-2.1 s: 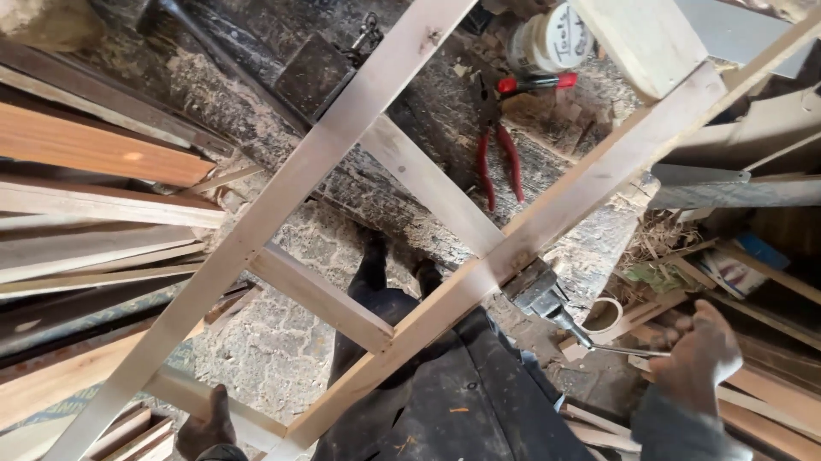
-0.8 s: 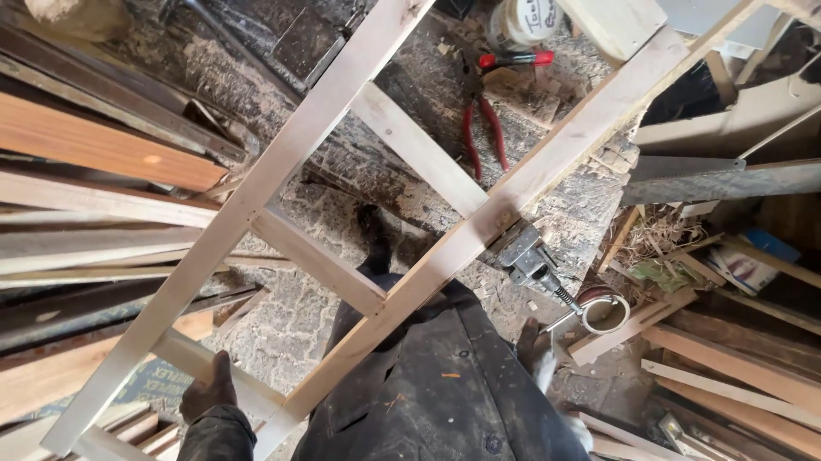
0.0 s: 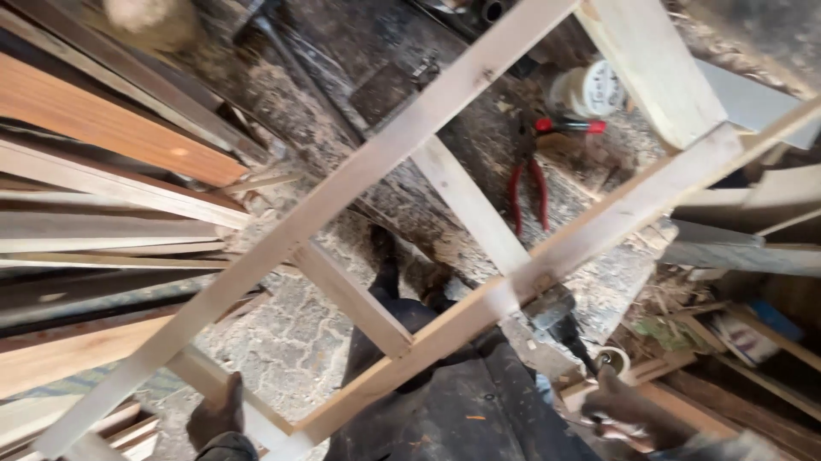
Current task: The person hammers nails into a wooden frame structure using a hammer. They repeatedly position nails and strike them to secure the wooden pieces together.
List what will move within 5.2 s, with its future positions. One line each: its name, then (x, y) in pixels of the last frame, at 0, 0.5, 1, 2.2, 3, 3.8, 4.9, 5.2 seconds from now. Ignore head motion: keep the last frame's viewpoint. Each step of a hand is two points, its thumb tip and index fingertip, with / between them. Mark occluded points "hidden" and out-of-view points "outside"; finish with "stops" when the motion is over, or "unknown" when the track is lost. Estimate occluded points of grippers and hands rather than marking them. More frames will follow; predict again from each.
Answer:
metal clamp screw handle: (598, 382) (593, 395) (587, 405) (632, 384) (632, 363) (583, 346) hidden hidden
handful of small nails: hidden hidden hidden hidden hidden hidden (404, 287) (343, 296)
left hand: (228, 371)/(222, 406) (229, 368)/(221, 403) (228, 371)/(216, 403) (228, 373)/(215, 399) (470, 245)/(450, 273) (544, 191)/(523, 193) (399, 274)/(411, 264) (330, 279)/(336, 271)
right hand: (570, 388)/(586, 351) (567, 387)/(575, 368) (572, 419)/(593, 391) (708, 358)/(705, 349) (688, 306)/(681, 303) (605, 302)/(608, 304) (609, 234)/(618, 227) (286, 152)/(291, 117)

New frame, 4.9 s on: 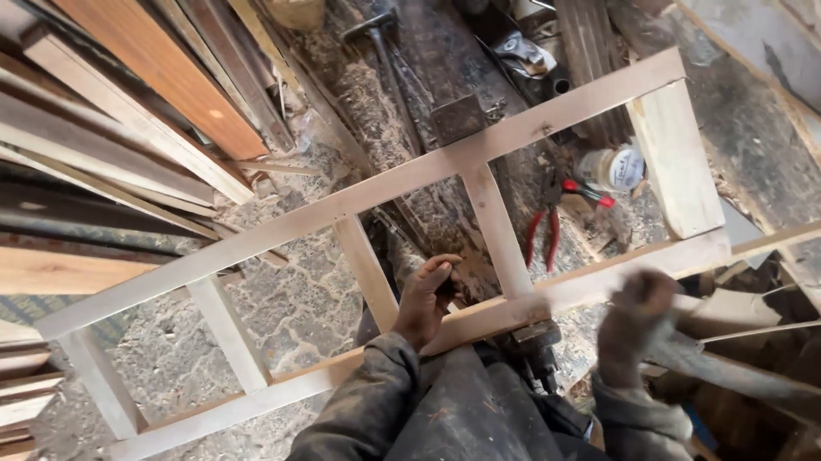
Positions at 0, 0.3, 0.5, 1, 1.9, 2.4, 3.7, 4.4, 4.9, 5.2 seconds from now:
metal pipe hammer: (390, 74) (390, 74) (389, 67) (409, 61) (565, 274) (574, 269) (550, 252) (514, 203) (567, 198) (553, 191)
handful of small nails: (448, 279) (394, 271) (359, 259) (368, 252) (519, 307) hidden hidden hidden hidden hidden
left hand: (447, 266)/(459, 261) (389, 252)/(393, 248) (352, 243)/(362, 242) (361, 233)/(372, 223) (542, 300)/(542, 288) (480, 162)/(480, 157) (482, 163)/(482, 157) (477, 165)/(482, 160) (469, 159)/(474, 154) (456, 151)/(461, 145)
right hand: (630, 277)/(637, 274) (390, 138)/(402, 114) (379, 120)/(401, 78) (375, 88)/(381, 108) (543, 300)/(536, 306) (555, 296)/(546, 299) (546, 277)/(531, 287) (524, 231)/(512, 253) (561, 244)/(537, 262) (551, 229)/(534, 256)

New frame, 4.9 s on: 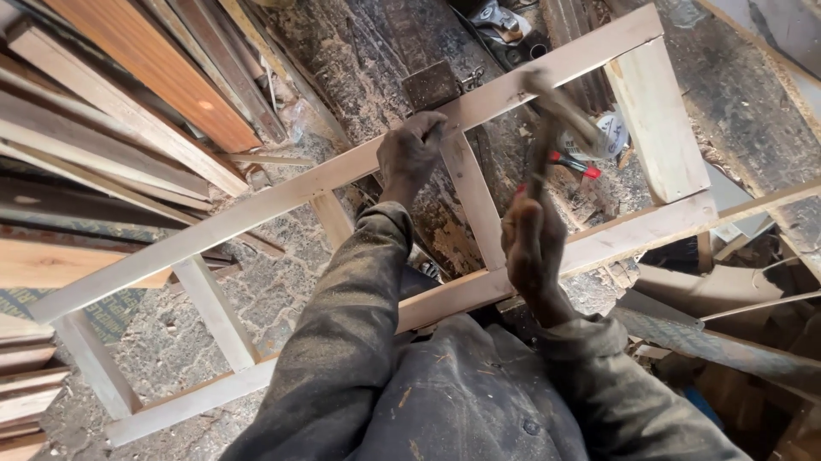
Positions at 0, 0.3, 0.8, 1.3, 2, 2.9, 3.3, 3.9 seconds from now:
metal pipe hammer: (541, 160) (527, 156) (544, 184) (501, 167) (519, 198) (534, 190) (546, 189) (543, 198)
handful of small nails: hidden hidden hidden hidden (488, 220) (495, 245) (485, 238) (489, 236)
left hand: (444, 127)/(450, 123) (428, 117)/(432, 111) (430, 116)/(432, 113) (421, 123)/(424, 118) (486, 215)/(485, 182) (506, 234)/(511, 231) (482, 215)/(488, 215) (484, 215)/(491, 209)
right hand: (529, 200)/(509, 223) (519, 186)/(508, 219) (517, 225)/(520, 232) (501, 191)/(510, 218) (483, 242)/(498, 231) (518, 227)/(514, 230) stops

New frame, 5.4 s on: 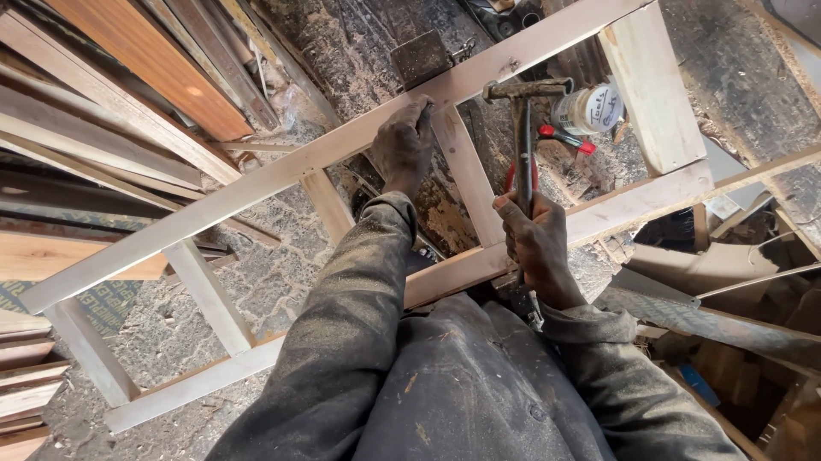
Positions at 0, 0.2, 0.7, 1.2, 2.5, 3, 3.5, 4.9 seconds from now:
metal pipe hammer: (523, 156) (502, 152) (480, 130) (567, 168) (539, 188) (571, 177) (576, 175) (597, 166)
handful of small nails: hidden hidden hidden hidden hidden (497, 175) (519, 206) (516, 217)
left hand: (429, 108)/(428, 102) (434, 109)/(431, 110) (433, 112)/(431, 110) (421, 129)/(425, 139) (443, 104)/(443, 98) (490, 149)/(507, 133) (522, 191)/(535, 161) (521, 194)/(528, 173)
right hand: (498, 198)/(499, 206) (487, 190)/(488, 205) (490, 164)/(485, 197) (487, 155)/(487, 195) (548, 218)/(529, 252) (524, 215)/(535, 206) (524, 214)/(532, 210) (548, 203)/(543, 208)

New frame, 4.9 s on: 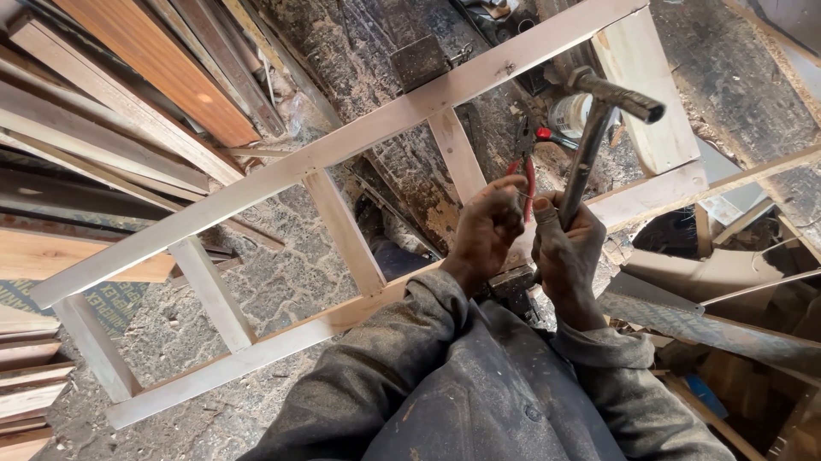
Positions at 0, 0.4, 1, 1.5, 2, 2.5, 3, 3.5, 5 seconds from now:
metal pipe hammer: (584, 160) (561, 152) (560, 163) (523, 151) (465, 130) (545, 136) (468, 139) (491, 143) (546, 255)
handful of small nails: (508, 211) hidden hidden hidden hidden hidden hidden hidden (524, 274)
left hand: (513, 189)/(520, 168) (507, 192)/(507, 182) (431, 109)/(428, 104) (432, 112)/(428, 104) (430, 114)/(428, 106) (410, 118)/(425, 141) (402, 118)/(422, 136) (403, 122)/(421, 139) (529, 268)/(541, 248)
right hand: (537, 196)/(533, 202) (524, 199)/(522, 205) (521, 206)/(520, 210) (516, 188)/(505, 208) (483, 158)/(482, 188) (489, 155)/(481, 188) (478, 170)/(489, 193) (498, 183)/(500, 207) (531, 288)/(533, 285)

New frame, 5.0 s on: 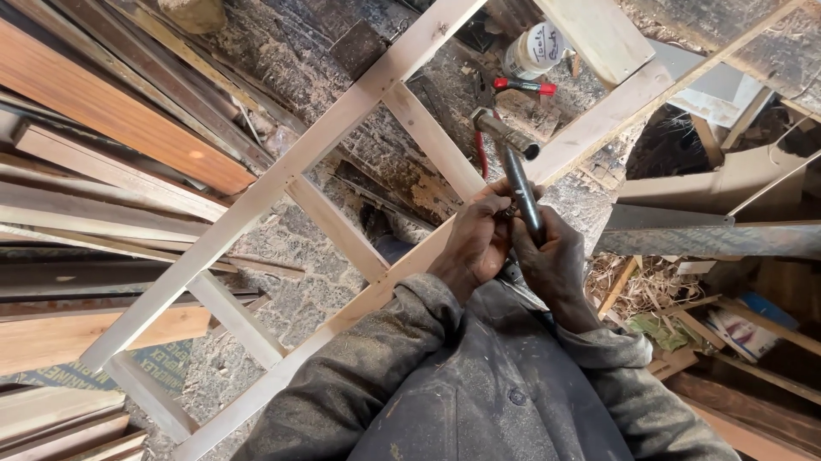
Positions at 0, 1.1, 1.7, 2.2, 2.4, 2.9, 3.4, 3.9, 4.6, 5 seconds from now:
metal pipe hammer: (518, 186) (564, 216) (532, 225) (536, 229) (524, 235) (526, 218) (598, 220) (545, 228) (544, 194) (565, 188)
handful of small nails: (505, 213) hidden hidden hidden hidden hidden hidden hidden (506, 230) (517, 231)
left hand: (507, 204)/(515, 183) (488, 193)/(489, 187) (490, 194)/(491, 190) (487, 195)/(490, 192) (486, 194)/(488, 192) (456, 178)/(456, 186) (453, 168)/(453, 185) (431, 175)/(441, 189) (505, 219)/(513, 196) (513, 220)/(523, 200)
right hand: (513, 221)/(514, 218) (542, 252)/(541, 261) (536, 253)/(529, 270) (548, 257)/(536, 284) (541, 265)/(536, 289) (545, 255)/(541, 292) (570, 286)/(560, 291) (545, 260)/(543, 286) (514, 236)/(523, 232) (531, 233)/(531, 233)

